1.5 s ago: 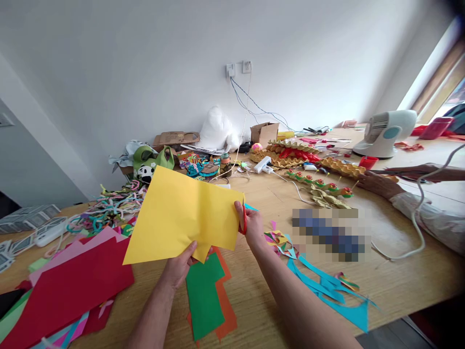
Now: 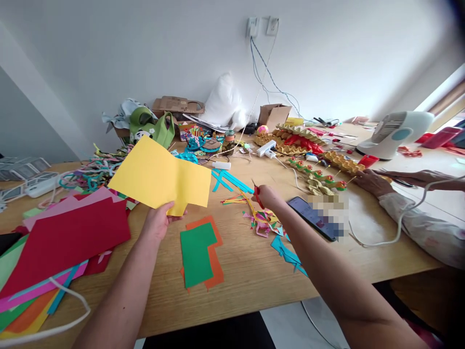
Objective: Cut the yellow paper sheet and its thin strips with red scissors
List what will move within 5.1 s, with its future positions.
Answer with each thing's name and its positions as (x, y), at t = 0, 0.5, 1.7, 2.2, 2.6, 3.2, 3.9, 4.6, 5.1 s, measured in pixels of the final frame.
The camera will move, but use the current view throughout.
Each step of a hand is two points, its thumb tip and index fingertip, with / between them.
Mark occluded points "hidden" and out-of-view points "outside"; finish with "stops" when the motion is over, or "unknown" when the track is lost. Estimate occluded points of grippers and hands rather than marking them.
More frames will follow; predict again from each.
large yellow paper sheet: (164, 179) (155, 205) (162, 213) stops
red scissors: (257, 194) (251, 198) (262, 191) (246, 205) (238, 209) (241, 210) (236, 220) (232, 226) (232, 226)
thin yellow paper strip: hidden (241, 198) (235, 191) (223, 198) (219, 198) (219, 202) (211, 203) stops
left hand: (176, 204)/(177, 196) (166, 210)/(176, 210) (226, 189)/(226, 190) (224, 197)/(228, 186) (220, 199)/(217, 189) (216, 197)/(219, 207) (209, 196)/(210, 196) stops
right hand: (251, 197)/(254, 198) (250, 200)/(251, 202) (246, 187)/(244, 198) (230, 204)/(229, 207) (223, 212)/(228, 212) (225, 211)/(231, 210) (222, 215)/(228, 230) (217, 223)/(227, 238) (218, 225)/(228, 240)

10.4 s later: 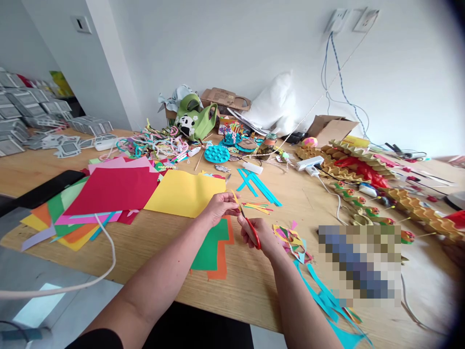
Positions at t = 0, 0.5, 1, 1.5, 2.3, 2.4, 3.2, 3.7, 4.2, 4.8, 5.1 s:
red scissors: (251, 229) (251, 229) (251, 229) (250, 229) (249, 228) (249, 228) (249, 229) (259, 219) (262, 219) (266, 221) (276, 214)
thin yellow paper strip: (235, 199) (236, 199) (237, 199) (237, 199) (238, 200) (238, 199) (239, 201) (239, 203) (244, 207) (248, 206) (253, 205)
left hand: (240, 206)/(241, 198) (240, 207)/(241, 198) (240, 207)/(241, 198) (241, 208)/(242, 199) (242, 209)/(243, 200) (242, 209)/(243, 200) (243, 210)/(243, 200) (244, 209)/(244, 199) (247, 210)/(247, 203) (247, 208)/(251, 212) (247, 207)/(248, 207)
right hand: (236, 219)/(244, 237) (236, 219)/(245, 238) (235, 220)/(244, 237) (235, 220)/(244, 238) (235, 220)/(244, 237) (235, 219)/(244, 237) (235, 217)/(240, 236) (242, 213)/(245, 219) (247, 214)/(248, 220) (252, 218)/(255, 223) (263, 207)/(263, 212)

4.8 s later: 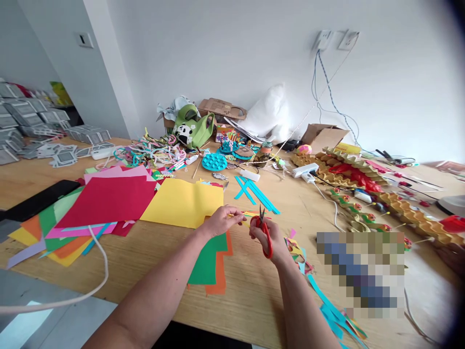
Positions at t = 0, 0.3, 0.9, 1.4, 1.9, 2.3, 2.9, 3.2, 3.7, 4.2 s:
red scissors: (264, 231) (274, 223) (252, 231) (259, 227) (251, 232) (248, 234) stops
thin yellow paper strip: (246, 215) (251, 214) (245, 205) (240, 225) (241, 227) (241, 217) (241, 209) stops
left hand: (245, 217)/(249, 221) (245, 217)/(246, 217) (245, 208)/(246, 208) (241, 208)/(239, 207) (241, 208)/(239, 210) (242, 209)/(241, 212) (243, 209)/(239, 215) stops
right hand: (250, 228)/(253, 233) (261, 217)/(261, 221) (239, 222)/(244, 221) (243, 223)/(246, 223) (245, 217)/(238, 233) (238, 220)/(234, 235) (235, 222)/(237, 239) stops

